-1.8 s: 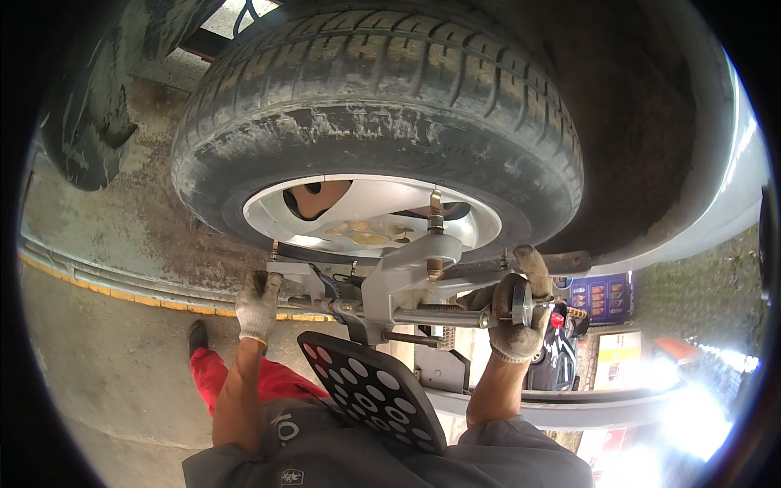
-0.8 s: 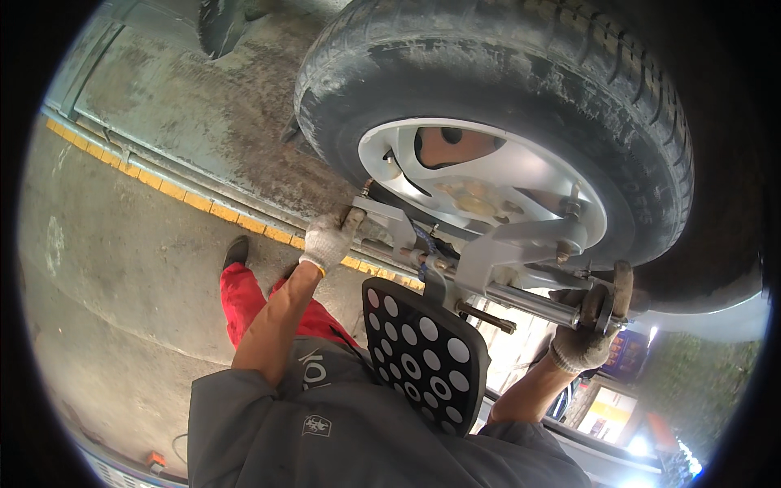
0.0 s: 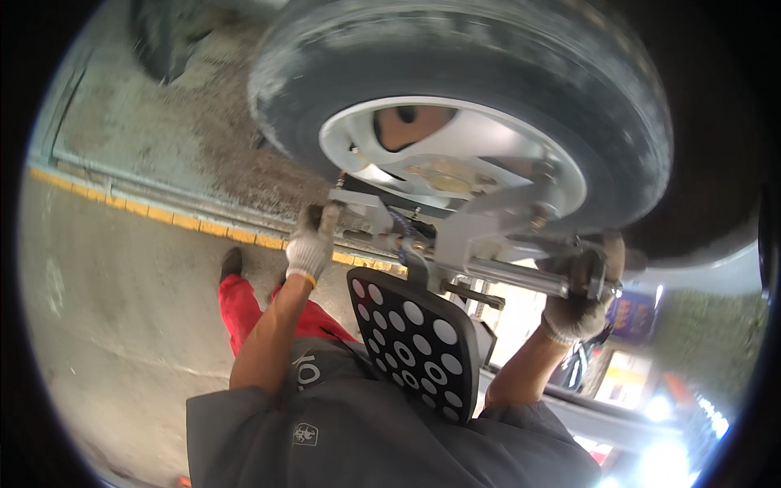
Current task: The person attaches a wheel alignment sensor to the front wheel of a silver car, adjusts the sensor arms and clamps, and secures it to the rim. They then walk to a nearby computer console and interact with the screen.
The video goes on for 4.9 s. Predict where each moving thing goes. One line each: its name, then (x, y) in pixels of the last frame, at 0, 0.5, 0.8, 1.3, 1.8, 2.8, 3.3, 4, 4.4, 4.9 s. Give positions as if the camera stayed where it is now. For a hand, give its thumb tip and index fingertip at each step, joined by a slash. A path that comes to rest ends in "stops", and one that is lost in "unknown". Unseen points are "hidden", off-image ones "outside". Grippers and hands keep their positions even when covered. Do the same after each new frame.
wheel alignment clamp with dotted target plate: (433, 271) (360, 265) (431, 223) (294, 212) (351, 202) (362, 208) (360, 210) (356, 210) (419, 236) (480, 274)
left hand: (340, 207)/(326, 211) (377, 234)/(354, 198) (364, 199)/(350, 165) (372, 141)/(342, 102) (375, 138)/(330, 93) (389, 164)/(350, 131) (383, 166)/(330, 124) (371, 193)/(349, 153) (417, 228)/(419, 184) (448, 242)/(440, 175)
right hand: (612, 299)/(609, 226) (563, 298)/(580, 218) (578, 285)/(580, 205) (519, 270)/(522, 248) (395, 216)/(369, 218) (392, 208)/(366, 214) (391, 214)/(374, 218) (394, 216)/(374, 223) (546, 303)/(573, 266) (581, 307)/(595, 220)

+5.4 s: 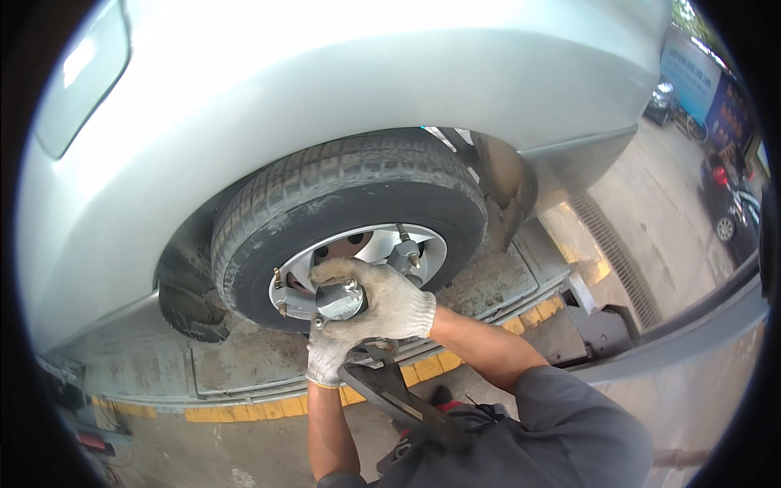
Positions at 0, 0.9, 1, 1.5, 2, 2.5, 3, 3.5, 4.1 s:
wheel alignment clamp with dotted target plate: (372, 345) (372, 350) (373, 351) (362, 345) (363, 340) (371, 340) (365, 328) (369, 328) (362, 325)
left hand: (369, 326)/(347, 298) (279, 305)/(297, 318) (286, 306)/(297, 320) (286, 320)/(280, 313) (285, 297)/(301, 313) (363, 378)/(393, 365) (378, 368)/(403, 351) (383, 365)/(410, 350) (377, 369)/(403, 352)
right hand: (331, 332)/(319, 273) (335, 334)/(323, 279) (335, 333)/(323, 279) (335, 323)/(324, 269) (328, 325)/(322, 274) (315, 311)/(333, 262) (356, 310)/(326, 275) (347, 296)/(321, 259) (337, 300)/(321, 248)

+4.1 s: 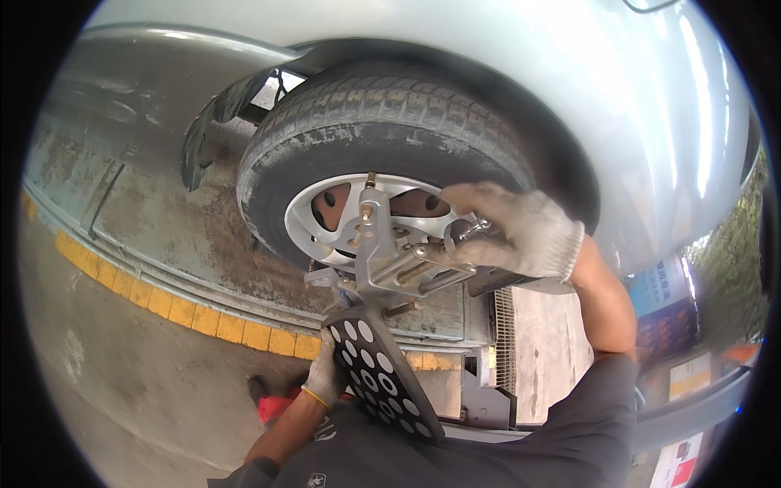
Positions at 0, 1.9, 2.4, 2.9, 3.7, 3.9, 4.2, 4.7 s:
wheel alignment clamp with dotted target plate: (376, 281) (320, 269) (358, 293) (360, 287) (376, 300) (379, 286) (371, 277) (373, 277)
left hand: (323, 329)/(352, 326) (274, 359)/(289, 367) (274, 365)/(291, 369) (273, 349)/(293, 351) (305, 313)/(328, 314) (314, 315)/(336, 318) (312, 317)/(346, 312) (317, 318)/(347, 314)
right hand: (460, 249)/(457, 196) (365, 292)/(348, 293) (466, 247)/(438, 236) (469, 222)/(446, 223) (494, 277)/(506, 228) (452, 263)/(437, 215) (456, 263)/(448, 221) (444, 241)/(466, 221)

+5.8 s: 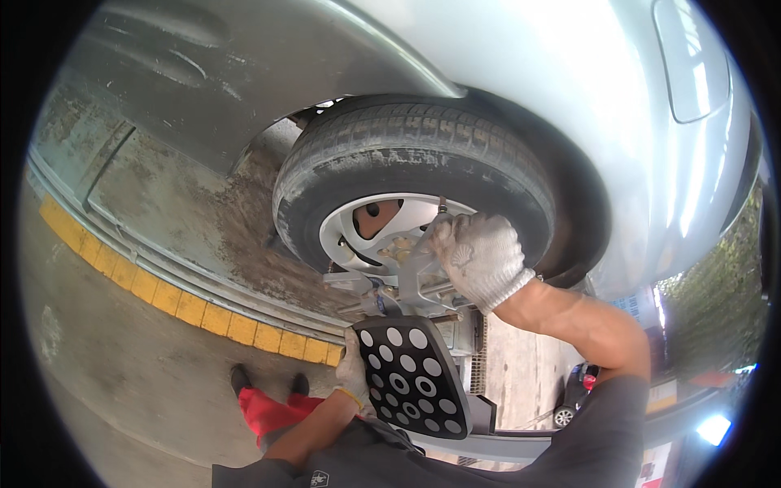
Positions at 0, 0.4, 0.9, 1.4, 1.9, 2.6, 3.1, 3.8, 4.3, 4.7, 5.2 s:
right hand: (442, 238)/(457, 230) (448, 241)/(452, 225) (454, 242)/(460, 228) (501, 290)/(489, 250) (514, 292)/(511, 250) (504, 279)/(505, 251) (504, 283)/(512, 241) (497, 280)/(493, 252) (496, 276)/(499, 255) (497, 263)/(498, 255) (499, 259)/(500, 249)

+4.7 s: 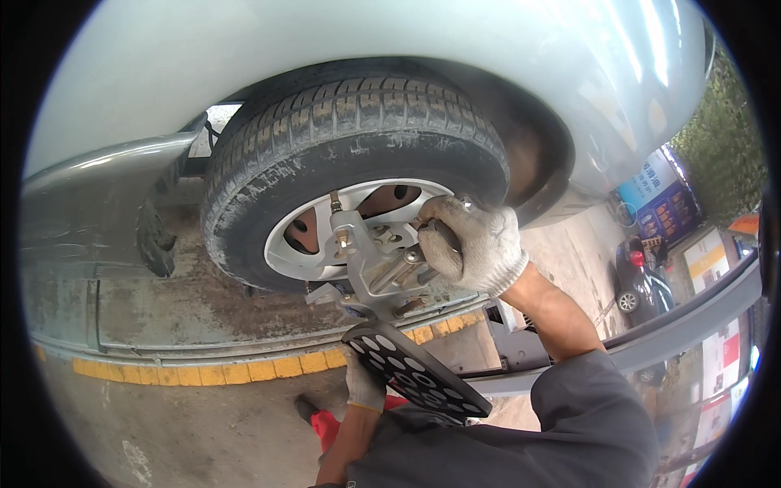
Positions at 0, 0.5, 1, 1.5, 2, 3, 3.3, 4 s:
wheel alignment clamp with dotted target plate: (372, 293) (373, 289) (387, 301) (400, 307) (404, 303) (372, 286) (347, 283) (363, 290)
left hand: (339, 344)/(364, 327) (343, 344)/(368, 329) (336, 340)/(363, 324) (328, 335)/(354, 326) (323, 333)/(346, 328) (276, 282)/(293, 284) (274, 258)/(279, 270) (295, 288)/(273, 265)
right hand: (433, 230)/(431, 221) (432, 226)/(429, 212) (412, 230)/(416, 216) (406, 217)/(414, 209) (405, 228)/(396, 213) (410, 260)/(396, 273) (374, 264)/(369, 264) (364, 274)/(362, 267)

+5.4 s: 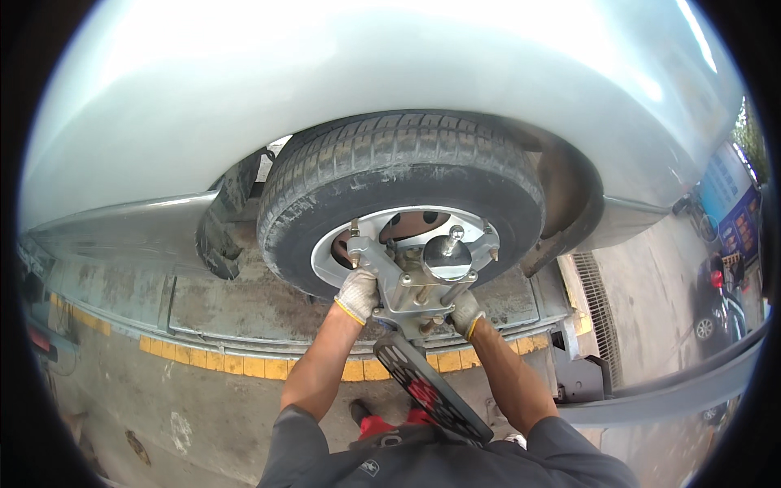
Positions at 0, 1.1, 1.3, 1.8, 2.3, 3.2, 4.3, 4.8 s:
left hand: (378, 255)/(386, 255) (310, 412)/(317, 412) (318, 417)/(324, 417) (333, 429)/(341, 428) (335, 436)/(340, 432) (498, 304)/(470, 258) (421, 225)/(403, 221) (429, 220)/(411, 218)
right hand: (440, 289)/(436, 294) (466, 281)/(454, 272) (450, 270)/(437, 264) (417, 258)/(405, 259) (406, 260)/(395, 260) (392, 269)/(378, 266) (378, 256)/(362, 251) (381, 259)/(367, 254)

